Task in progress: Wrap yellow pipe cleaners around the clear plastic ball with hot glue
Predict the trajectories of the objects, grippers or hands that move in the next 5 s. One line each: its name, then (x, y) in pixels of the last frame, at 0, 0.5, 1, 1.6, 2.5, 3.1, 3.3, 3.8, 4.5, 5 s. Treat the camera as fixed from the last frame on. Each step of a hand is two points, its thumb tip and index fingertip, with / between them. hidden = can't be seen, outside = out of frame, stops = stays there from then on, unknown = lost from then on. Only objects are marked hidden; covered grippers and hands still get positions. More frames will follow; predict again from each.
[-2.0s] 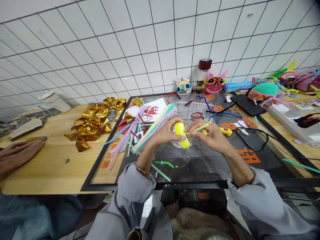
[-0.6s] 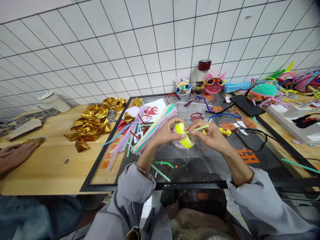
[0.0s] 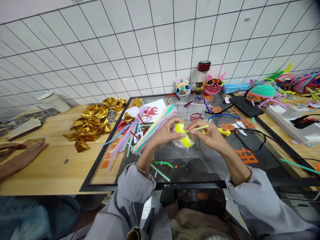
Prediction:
pale yellow pipe cleaner: (200, 128) (200, 127) (199, 127) (199, 126) (198, 126) (195, 126) (195, 123) stops
left hand: (186, 136)/(183, 125) (185, 129)/(184, 121) (192, 145)/(186, 119) (192, 144)/(186, 121) stops
right hand: (188, 132)/(188, 133) (189, 129)/(188, 129) (189, 128)/(188, 129) (189, 128)/(188, 129) (188, 128)/(188, 127) stops

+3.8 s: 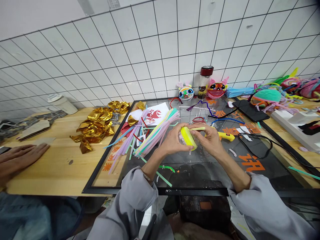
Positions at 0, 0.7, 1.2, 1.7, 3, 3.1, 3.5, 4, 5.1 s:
pale yellow pipe cleaner: (198, 129) (200, 127) (199, 126) (198, 127) (195, 123) (195, 123) (197, 122) (197, 121) (206, 123)
gold foil paper with brown backing: hidden hidden hidden hidden hidden hidden (180, 213) (193, 175) (191, 184)
right hand: (191, 131)/(188, 131) (192, 130)/(190, 130) (191, 131)/(188, 130) (191, 131)/(188, 130) outside outside (185, 169)/(185, 178) (199, 169)/(199, 168) (213, 180)/(205, 172)

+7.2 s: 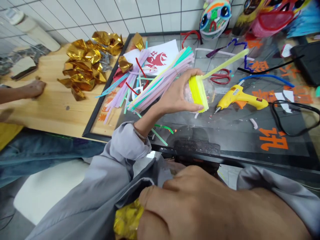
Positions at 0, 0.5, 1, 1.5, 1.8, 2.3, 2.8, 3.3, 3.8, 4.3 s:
clear plastic ball with yellow wrapping: (198, 93) (196, 93) (197, 96) (196, 99) (194, 102) (194, 102) (193, 103) (193, 100) (189, 95) (189, 96)
pale yellow pipe cleaner: (225, 64) (216, 66) (214, 73) (229, 79) (232, 92) (231, 94) (231, 90) (208, 82) (195, 61) (197, 62)
yellow hot glue gun: (239, 97) (239, 97) (239, 97) (239, 97) (239, 97) (239, 97) (239, 97) (239, 97) (232, 97) (232, 97)
left hand: (203, 110)/(204, 77) (200, 108)/(201, 76) (201, 109)/(201, 77) (198, 117)/(207, 83) (196, 120)/(206, 89) (195, 122)/(207, 83) (194, 121)/(204, 91) (193, 114)/(198, 85) (189, 104)/(193, 79) (190, 103)/(194, 79)

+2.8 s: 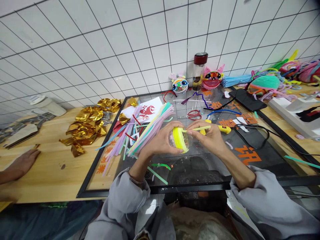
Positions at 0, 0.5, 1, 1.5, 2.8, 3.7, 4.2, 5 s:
clear plastic ball with yellow wrapping: (179, 139) (179, 137) (176, 134) (176, 134) (178, 138) stops
pale yellow pipe cleaner: (199, 129) (185, 123) (173, 112) (175, 112) (183, 118) stops
yellow hot glue gun: (222, 129) (222, 129) (207, 128) (206, 127) (205, 117) stops
left hand: (184, 153)/(184, 130) (181, 148)/(180, 125) (176, 140)/(175, 122) (177, 140)/(176, 121) (179, 146)/(181, 125) stops
right hand: (186, 131)/(187, 134) (207, 114)/(207, 125) (213, 124)/(212, 122) (210, 131)/(212, 125) (205, 122)/(209, 120) stops

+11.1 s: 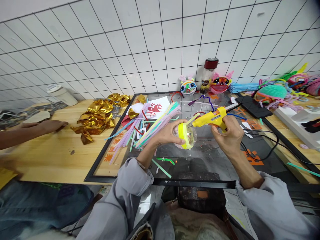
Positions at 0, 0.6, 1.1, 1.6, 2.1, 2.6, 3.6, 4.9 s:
clear plastic ball with yellow wrapping: (186, 135) (186, 134) (186, 126) (186, 123) (186, 124) (186, 126) stops
pale yellow pipe cleaner: (193, 118) (193, 118) (191, 107) (190, 104) (191, 106) (192, 108) (192, 109) (193, 111)
yellow hot glue gun: (211, 117) (211, 116) (209, 109) (206, 105) (208, 107) stops
left hand: (186, 144)/(188, 123) (187, 143)/(188, 122) (188, 132)/(187, 114) (188, 128)/(187, 112) (187, 130)/(187, 113) (188, 131)/(188, 114) (187, 133)/(188, 115) (187, 134)/(189, 117)
right hand: (214, 124)/(216, 124) (212, 123)/(215, 123) (211, 117)/(215, 117) (208, 112)/(210, 110) (210, 114)/(213, 113) (210, 114)/(212, 112) (211, 115)/(217, 118) (212, 115)/(219, 118)

